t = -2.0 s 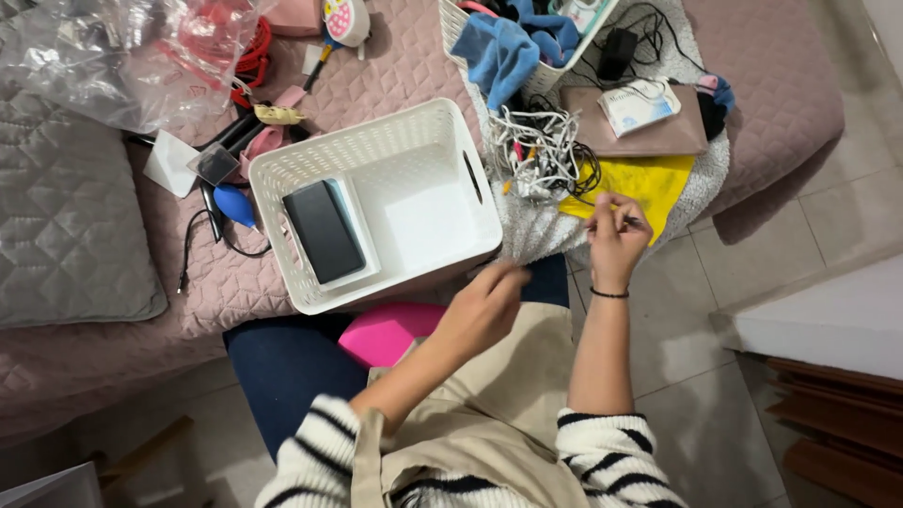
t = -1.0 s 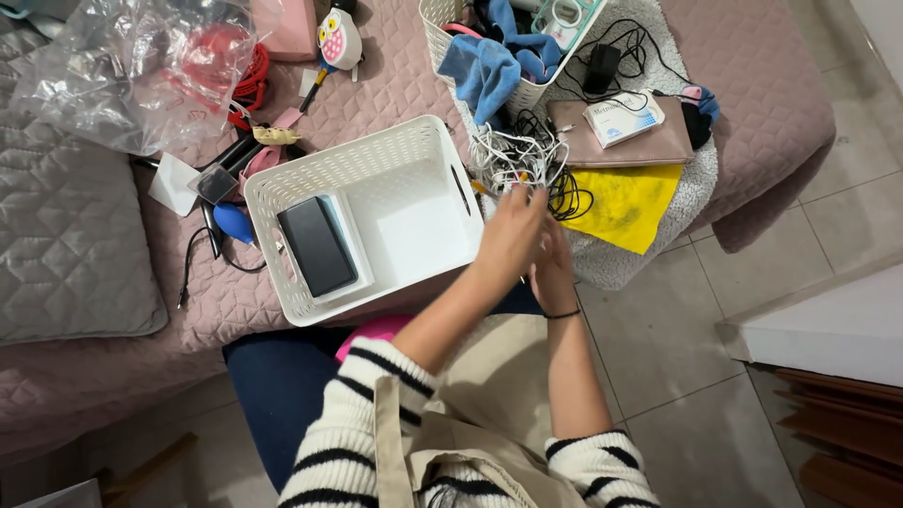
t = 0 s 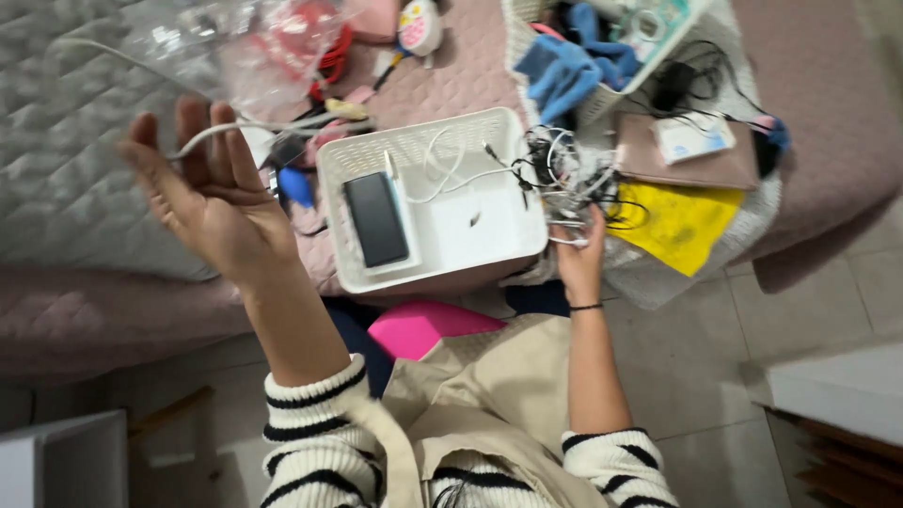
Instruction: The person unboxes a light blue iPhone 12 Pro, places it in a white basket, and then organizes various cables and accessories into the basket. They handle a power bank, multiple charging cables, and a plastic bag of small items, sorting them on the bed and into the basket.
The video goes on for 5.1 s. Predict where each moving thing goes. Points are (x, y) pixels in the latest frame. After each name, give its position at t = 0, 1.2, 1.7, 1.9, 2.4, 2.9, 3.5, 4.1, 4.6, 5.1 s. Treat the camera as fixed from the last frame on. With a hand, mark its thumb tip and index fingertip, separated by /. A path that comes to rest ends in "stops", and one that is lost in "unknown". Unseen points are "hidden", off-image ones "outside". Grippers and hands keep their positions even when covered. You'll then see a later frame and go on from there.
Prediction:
long white cable: (332, 134) (353, 224) (333, 240) (342, 254) (327, 286) (404, 295) (405, 266) (393, 294) (366, 319) (452, 292)
left hand: (138, 152)/(148, 122) (264, 266)/(279, 257) (233, 286)/(272, 268) (183, 299)/(203, 278) (114, 318)/(120, 287) (90, 338)/(120, 304) (169, 285)/(163, 267) (216, 296)/(247, 261) (273, 275)/(335, 235) (434, 340)/(467, 294)
right hand: (555, 225)/(591, 204) (470, 225)/(458, 203) (369, 208)/(366, 189) (451, 187)/(461, 179) (535, 243)/(535, 226) (702, 239)/(700, 248) (721, 242)/(690, 275) (650, 254)/(631, 246) (412, 322)/(395, 315) (461, 226)/(462, 237)

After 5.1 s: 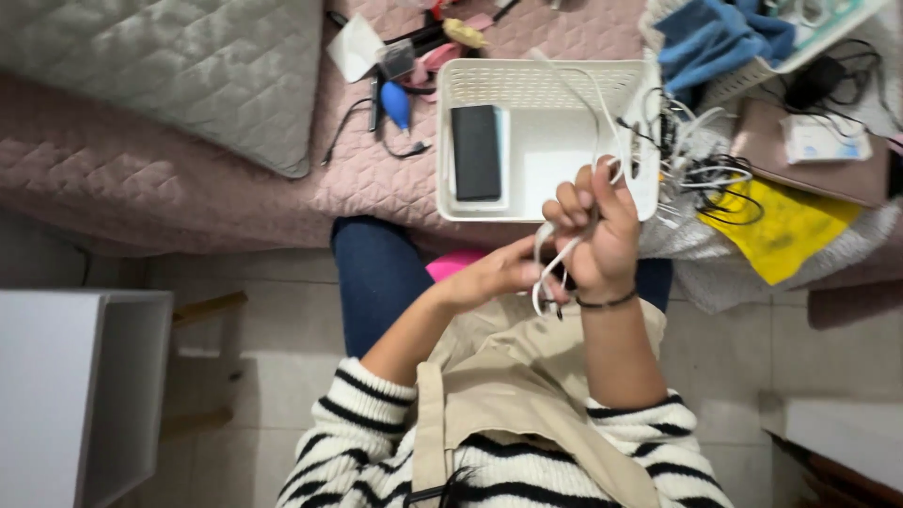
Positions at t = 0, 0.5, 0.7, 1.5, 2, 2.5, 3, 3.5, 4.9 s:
long white cable: (571, 233) (358, 140) (318, 48) (365, 82) stops
white charger with cable: hidden hidden (722, 158) outside (713, 263) (757, 264) (784, 216) (686, 304) (759, 267)
thin white USB cable: hidden hidden hidden hidden hidden (563, 268) (541, 275) (503, 257) (633, 254)
left hand: (541, 276)/(570, 242) (282, 123)/(324, 134) (277, 48)/(324, 69) (710, 271)/(711, 238) (696, 300)/(699, 266) (595, 346)/(585, 358) (484, 348)/(491, 373) (430, 267)/(419, 268) (662, 258)/(655, 266)
right hand: (601, 166)/(600, 177) (511, 207)/(516, 151) (655, 198)/(638, 192) outside (674, 336)/(642, 331) (811, 198)/(794, 196) (872, 133)/(849, 136) (685, 270)/(673, 266) (795, 292)/(782, 279)

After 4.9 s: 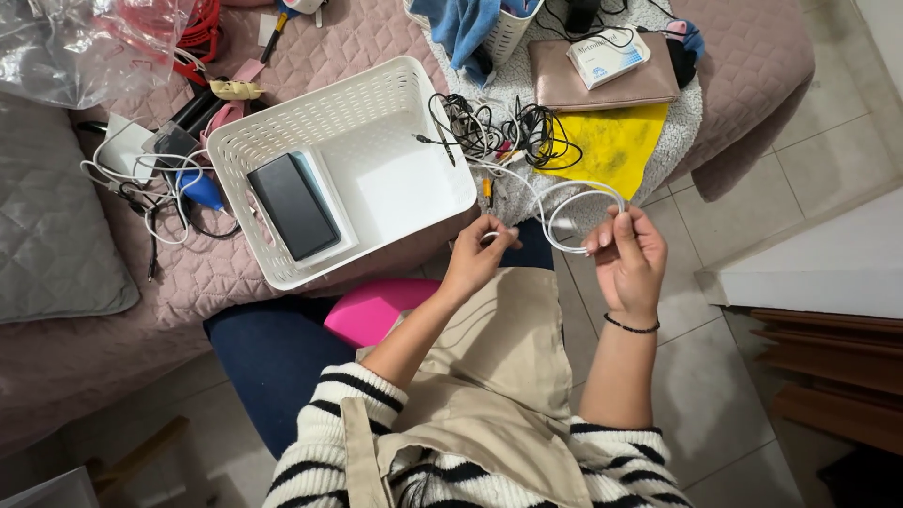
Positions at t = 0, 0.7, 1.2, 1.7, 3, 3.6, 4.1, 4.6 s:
white perforated basket: (343, 171) (343, 171) (343, 171) (343, 171) (343, 171) (343, 171) (345, 162) (308, 153)
white charger with cable: (576, 214) (548, 283) (510, 278) (521, 292) (561, 259) (591, 185) (579, 147) (578, 183)
thin white USB cable: (487, 237) (460, 262) (444, 295) (455, 317) (446, 292) (450, 287) (446, 253) (416, 243)
left hand: (513, 230)/(511, 239) (530, 223)/(515, 228) (508, 252)/(511, 263) (493, 232)/(476, 228) (541, 287)/(556, 257) (487, 241)/(485, 227) (431, 206)/(470, 214) (401, 187)/(409, 219)
right hand: (623, 217)/(610, 209) (567, 263)/(560, 274) (516, 278)/(514, 271) (535, 313)/(537, 304) (586, 241)/(570, 243) (596, 184)/(621, 138) (600, 135)/(599, 108) (599, 157)/(552, 138)

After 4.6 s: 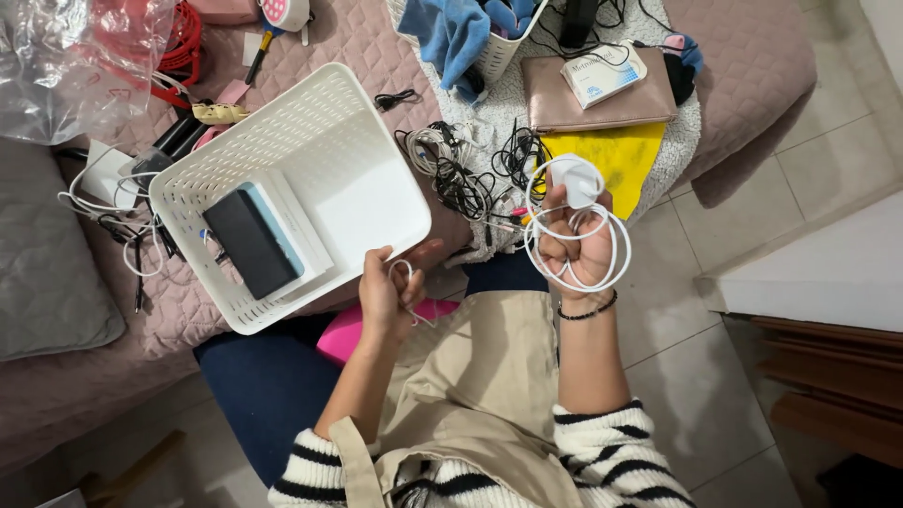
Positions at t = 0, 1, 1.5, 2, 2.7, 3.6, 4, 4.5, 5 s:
white perforated basket: (291, 199) (310, 201) (311, 199) (308, 199) (310, 195) (318, 201) stops
white charger with cable: (576, 212) (548, 44) stops
thin white USB cable: (406, 286) (417, 287) (417, 281) (416, 283) (416, 288) (337, 370) (273, 408) (294, 404) (370, 342)
tangled bunch of cables: (480, 172) (495, 168) (524, 116) (560, 115) stops
left hand: (389, 229)/(398, 262) (402, 240)/(413, 265) (400, 236)/(440, 246) (403, 241)/(445, 245) (405, 239)/(440, 258) (279, 346)/(279, 390) (139, 392)/(113, 437) (95, 402)/(86, 436) (303, 253)/(257, 232)
right hand: (597, 190)/(548, 170) (444, 207)/(430, 160) (529, 87)/(528, 90) (575, 80)/(565, 89) (520, 262)/(554, 211) (357, 438)/(331, 365) (376, 391)/(401, 400) (446, 363)/(462, 385) (450, 357)/(438, 351)

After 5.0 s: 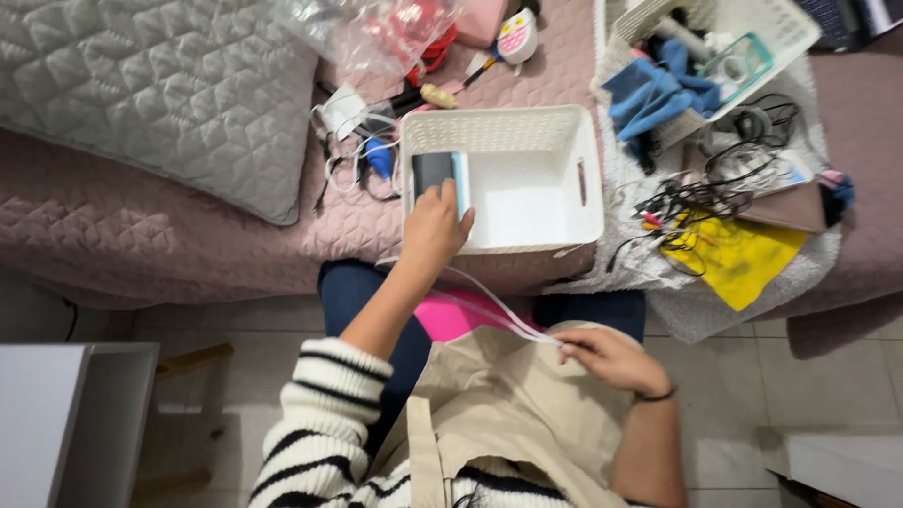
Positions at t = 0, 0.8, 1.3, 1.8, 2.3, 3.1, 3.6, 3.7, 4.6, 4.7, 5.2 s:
thin white USB cable: (494, 306) (482, 294) (476, 295) (531, 301) (579, 288) (555, 288) (528, 324) (524, 313) (544, 294) (548, 292) (596, 290)
black power bank: (433, 181) (412, 151) (358, 167) stops
iPhone box lid with blue phone picture: (460, 181) (460, 181) (460, 181) (460, 181) (460, 181) (460, 181) (460, 181) (460, 181) (455, 207) (457, 205) (531, 246)
left hand: (471, 213)/(449, 182) (395, 139)/(380, 118) (360, 179)/(341, 145) (522, 293)/(510, 290) (544, 323)/(535, 327) (518, 329)/(515, 324) (526, 297)/(534, 305) (521, 289)/(526, 294) (491, 175)/(459, 145) (491, 162)/(460, 138) (510, 164)/(511, 180)
right hand: (563, 347)/(548, 340) (504, 359)/(495, 358) (501, 353)/(488, 324) (552, 330)/(533, 305) (598, 258)/(585, 262) (527, 288)/(521, 297) (534, 306)/(540, 349) (525, 296)/(536, 335) (564, 278)/(542, 297) (567, 278)/(545, 295) (600, 291)/(570, 300)

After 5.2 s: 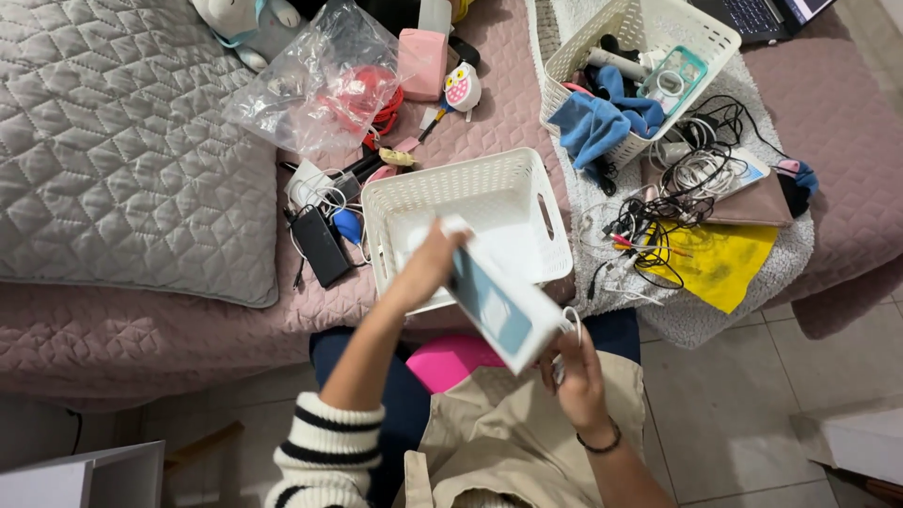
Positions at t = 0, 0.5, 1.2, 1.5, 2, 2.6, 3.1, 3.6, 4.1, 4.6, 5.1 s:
thin white USB cable: (567, 336) (543, 358) (556, 348) (552, 365) (567, 374) (576, 377) (574, 358) (543, 356) (567, 361) (566, 357) (593, 349)
iPhone box lid with blue phone picture: (497, 303) (511, 430) (526, 414) (515, 421) (527, 432) (536, 433) (528, 417) (487, 381) (512, 393) (538, 433) (495, 439)
white iPhone box tray: hidden hidden hidden hidden (544, 433) (566, 443) (556, 418) (521, 378) (533, 348) (524, 376) (545, 353)
left hand: (461, 231)/(467, 242) (556, 398)/(527, 368) (525, 402)/(510, 308) (510, 423)/(517, 325) (523, 438)/(533, 346) (553, 423)/(544, 357) (548, 420)/(513, 375) (515, 390)/(460, 344) (509, 412)/(489, 357) (524, 446)/(510, 414) (481, 450)/(467, 451)
right hand: (570, 338)/(546, 349) (550, 352)/(530, 365) (564, 363)/(548, 373) (560, 380)/(536, 378) (568, 384)/(551, 389) (580, 375)/(563, 397) (558, 372)/(551, 357) (508, 372)/(523, 350) (539, 367)/(565, 371) (539, 363)/(548, 348) (567, 346)/(573, 337)

